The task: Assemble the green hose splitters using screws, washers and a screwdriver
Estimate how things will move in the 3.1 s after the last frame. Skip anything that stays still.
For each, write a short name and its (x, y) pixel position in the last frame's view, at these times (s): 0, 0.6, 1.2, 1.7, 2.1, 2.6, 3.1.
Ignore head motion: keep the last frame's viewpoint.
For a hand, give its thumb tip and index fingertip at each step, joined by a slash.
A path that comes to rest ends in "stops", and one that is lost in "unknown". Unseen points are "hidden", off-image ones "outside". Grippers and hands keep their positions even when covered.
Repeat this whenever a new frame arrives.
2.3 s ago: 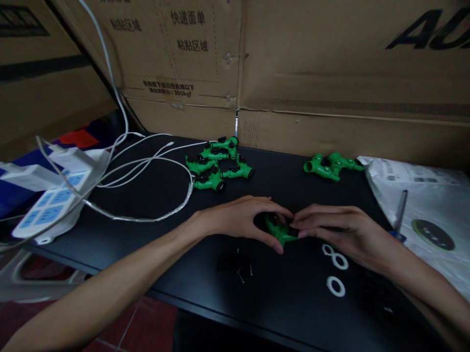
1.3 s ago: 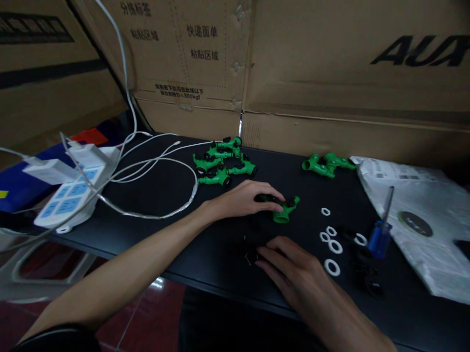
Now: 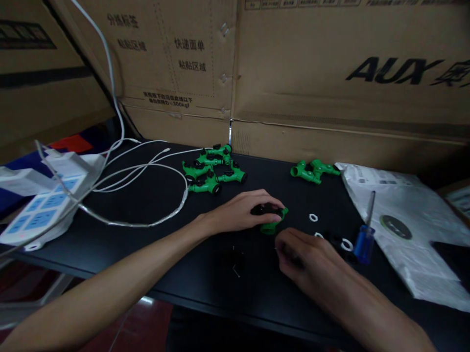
green hose splitter with black valves: (270, 218) (266, 226) stops
left hand: (281, 223)/(287, 210) (279, 233)/(285, 218) (280, 232)/(284, 217) (279, 232)/(283, 218) (279, 232)/(283, 219) (247, 262)/(252, 234) (241, 270)/(252, 240)
right hand: (289, 250)/(279, 256) (287, 218)/(278, 221) (288, 226)/(272, 219) (289, 223)/(272, 221) (285, 219)/(275, 223) (282, 221)/(270, 210) (282, 218)/(271, 213)

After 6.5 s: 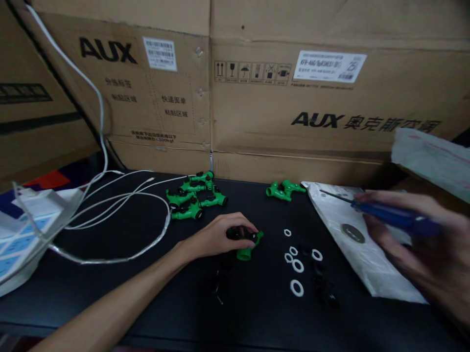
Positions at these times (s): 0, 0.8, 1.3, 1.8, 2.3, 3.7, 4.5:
blue-handled screwdriver: (386, 213) (306, 165) (303, 166) (284, 169) (278, 164) (279, 167) (268, 167)
left hand: (255, 249)/(259, 234) (256, 239)/(259, 234) (256, 239)/(258, 234) (256, 240)/(258, 235) (256, 243)/(258, 235) stops
right hand: (364, 217)/(359, 197) (320, 125)/(302, 147) (337, 112)/(302, 151) (290, 131)/(281, 149) (284, 129)/(276, 133) (318, 95)/(294, 137) (286, 114)/(283, 143)

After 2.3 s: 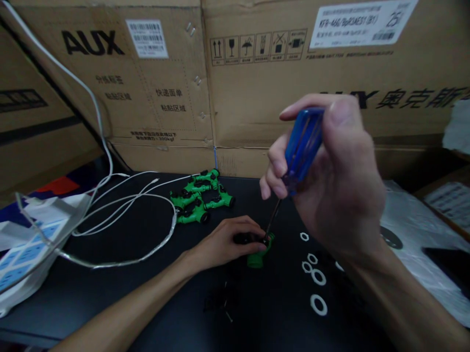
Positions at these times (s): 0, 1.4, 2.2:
blue-handled screwdriver: (297, 164) (298, 171) (282, 172)

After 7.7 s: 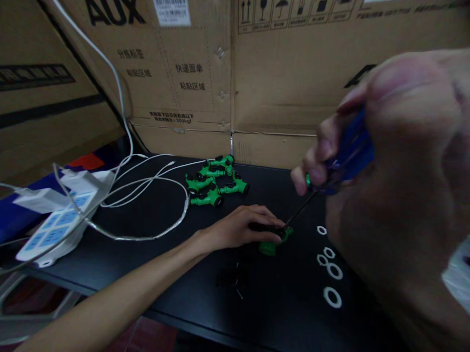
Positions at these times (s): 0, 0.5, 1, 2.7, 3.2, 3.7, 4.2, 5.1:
blue-handled screwdriver: (344, 162) hidden hidden hidden hidden (347, 114) (331, 110) hidden

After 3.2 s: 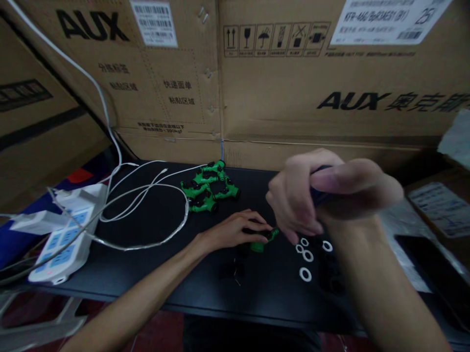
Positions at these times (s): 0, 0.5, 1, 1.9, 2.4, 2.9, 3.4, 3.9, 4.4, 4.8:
green hose splitter with black valves: (259, 240) (260, 240) (260, 239) (262, 240) (263, 238) (262, 236) (261, 236) (264, 234) (263, 228) (266, 229)
blue-handled screwdriver: (316, 190) (304, 183) (293, 186) (439, 238) (362, 278) (354, 261) stops
left hand: (267, 244)/(277, 233) (267, 244)/(276, 236) (267, 244)/(276, 235) (268, 244)/(278, 230) (269, 240)/(277, 226) (268, 239)/(276, 226) (269, 239)/(273, 221) (272, 243)/(265, 231) (274, 240)/(273, 223) (277, 240)/(275, 222)
right hand: (300, 175)/(308, 209) (304, 141)/(307, 178) (275, 145)/(292, 192) (443, 248)/(454, 223) (364, 305)/(353, 283) (347, 291)/(342, 274) (325, 269)/(321, 262) (321, 261)/(317, 259) (326, 259)/(321, 251) (328, 256)/(323, 252)

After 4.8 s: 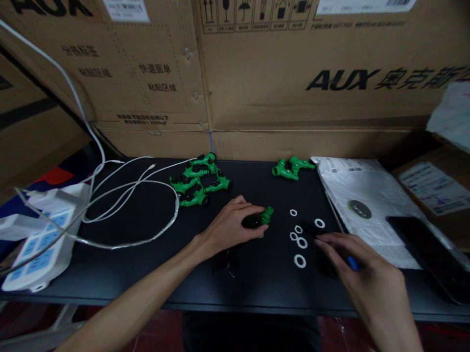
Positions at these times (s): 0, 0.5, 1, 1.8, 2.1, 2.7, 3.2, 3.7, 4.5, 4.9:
green hose splitter with black valves: (258, 219) (257, 210) (252, 206) (251, 199) (253, 197) (254, 196) (252, 195) (252, 195) (251, 185) (260, 194)
black rubber ring washer: (315, 239) (259, 201) (257, 200) (255, 203) (256, 204) (256, 204) (255, 204) (255, 203) hidden hidden
left hand: (269, 230)/(267, 212) (260, 218)/(264, 212) (259, 206)/(262, 201) (260, 208)/(260, 201) (256, 206)/(263, 206) (256, 203)/(262, 204) (255, 200)/(261, 202) (254, 198)/(259, 197) (256, 204)/(261, 195) (260, 217)/(269, 214)
right hand: (320, 241)/(315, 238) (258, 201)/(261, 202) (260, 201)/(260, 200) (261, 205)/(255, 200) (258, 206)/(255, 202) (258, 203)/(256, 202) (258, 201)/(257, 201) (257, 200)/(256, 199) (261, 199)/(255, 187) (265, 191)/(259, 186)

